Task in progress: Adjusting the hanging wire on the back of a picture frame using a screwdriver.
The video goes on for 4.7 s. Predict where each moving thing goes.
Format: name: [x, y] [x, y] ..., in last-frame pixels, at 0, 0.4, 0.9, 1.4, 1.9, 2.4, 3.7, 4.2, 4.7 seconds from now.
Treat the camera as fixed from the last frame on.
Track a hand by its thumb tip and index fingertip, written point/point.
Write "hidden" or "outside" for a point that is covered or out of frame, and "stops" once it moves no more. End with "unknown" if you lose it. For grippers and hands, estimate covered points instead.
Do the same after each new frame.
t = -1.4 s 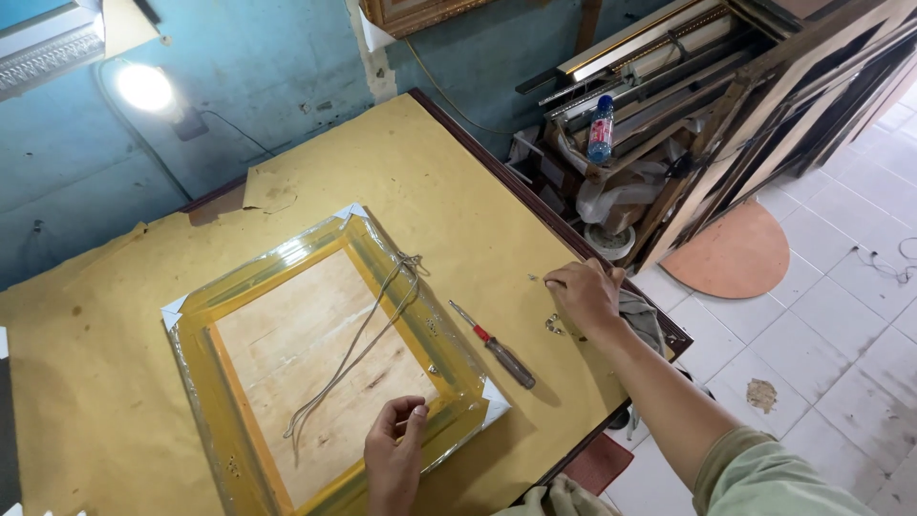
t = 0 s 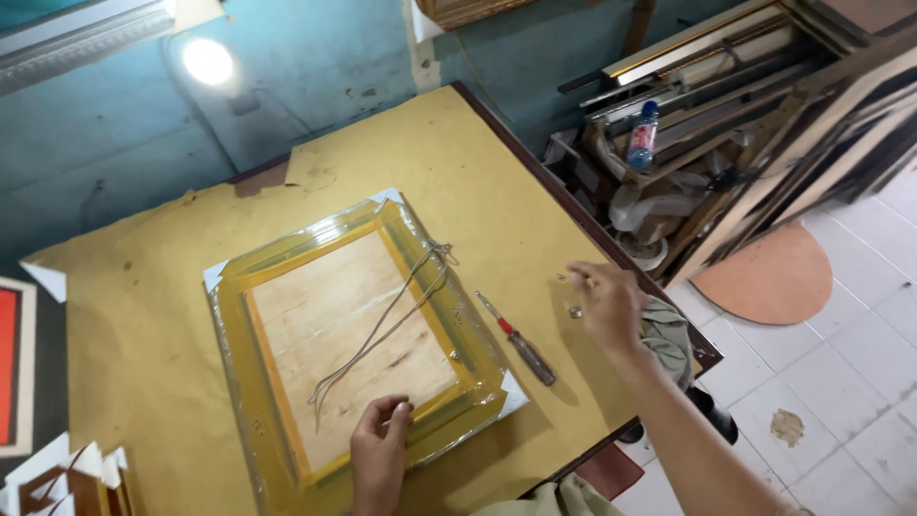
small metal ring hanger: [453, 353] [451, 358] [431, 378] [399, 380] [393, 374] [390, 372] [409, 386] [408, 370] [415, 370]
left hand: [403, 407]/[410, 401] [412, 401]/[417, 397] [401, 403]/[407, 401] [392, 394]/[393, 384] [388, 381]/[386, 379] [383, 384]/[385, 393] [402, 391]/[403, 388] [394, 383]/[396, 384] [403, 386]/[402, 391]
right hand: [570, 274]/[572, 267] [453, 360]/[450, 363] [430, 370]/[437, 379] [405, 372]/[406, 385] [401, 368]/[401, 379] [399, 370]/[393, 384] [416, 388]/[418, 395] [427, 371]/[414, 366] [435, 365]/[425, 358]

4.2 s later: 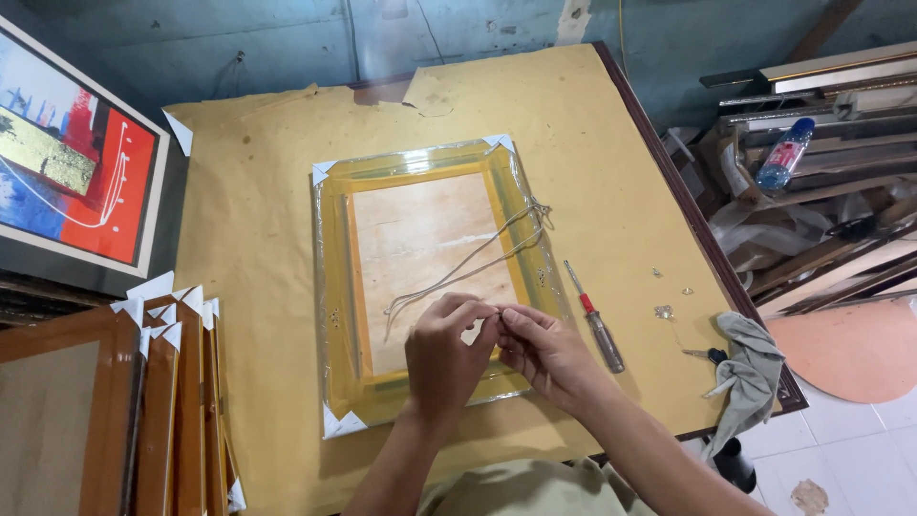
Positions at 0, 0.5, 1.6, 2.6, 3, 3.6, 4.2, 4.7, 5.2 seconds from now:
knotted hanging cord: [470, 267] [470, 267] [470, 267] [470, 267] [470, 267] [470, 267] [470, 267] [474, 262] [523, 260]
small metal ring hanger: [499, 311] [500, 313] [476, 318] [477, 321] [489, 315] [629, 293] [665, 305] stops
left hand: [488, 317]/[492, 319] [494, 323]/[494, 328] [476, 317]/[474, 332] [483, 320]/[484, 322] [495, 315]/[493, 326] [498, 323]/[497, 318] [475, 329]/[475, 323] [406, 324]/[393, 314] [502, 334]/[489, 350]
right hand: [510, 319]/[497, 310] [514, 317]/[505, 307] [692, 271]/[688, 269] [667, 257]/[662, 263] [501, 316]/[498, 317] [640, 290]/[640, 297] [699, 298]/[683, 296] [523, 315]/[523, 317] [507, 297]/[493, 316]

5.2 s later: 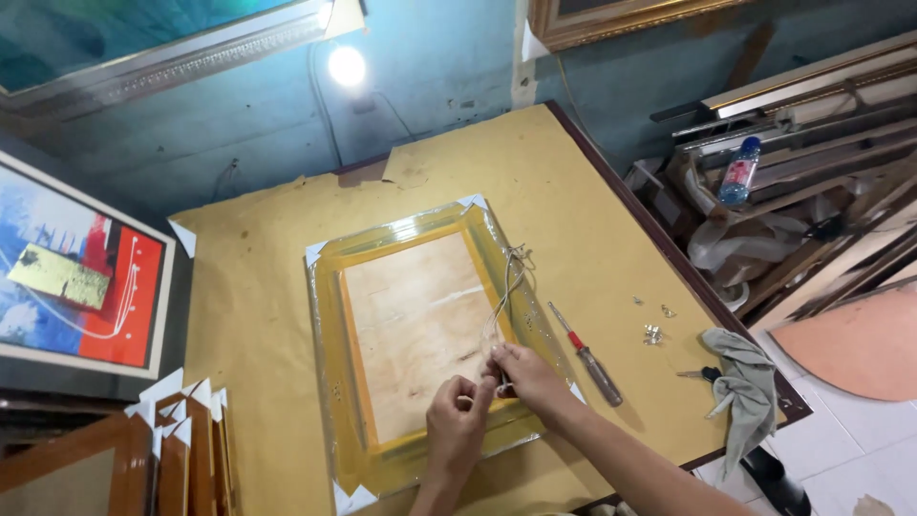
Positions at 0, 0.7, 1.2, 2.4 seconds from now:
knotted hanging cord: [503, 308] [630, 217] [676, 262] [638, 256]
left hand: [490, 383]/[482, 400] [579, 171]/[580, 172] [631, 201]/[635, 203] [325, 422]/[314, 423]
right hand: [492, 346]/[482, 367] [731, 288]/[725, 292] [718, 339]/[725, 344] [525, 366]/[535, 337]

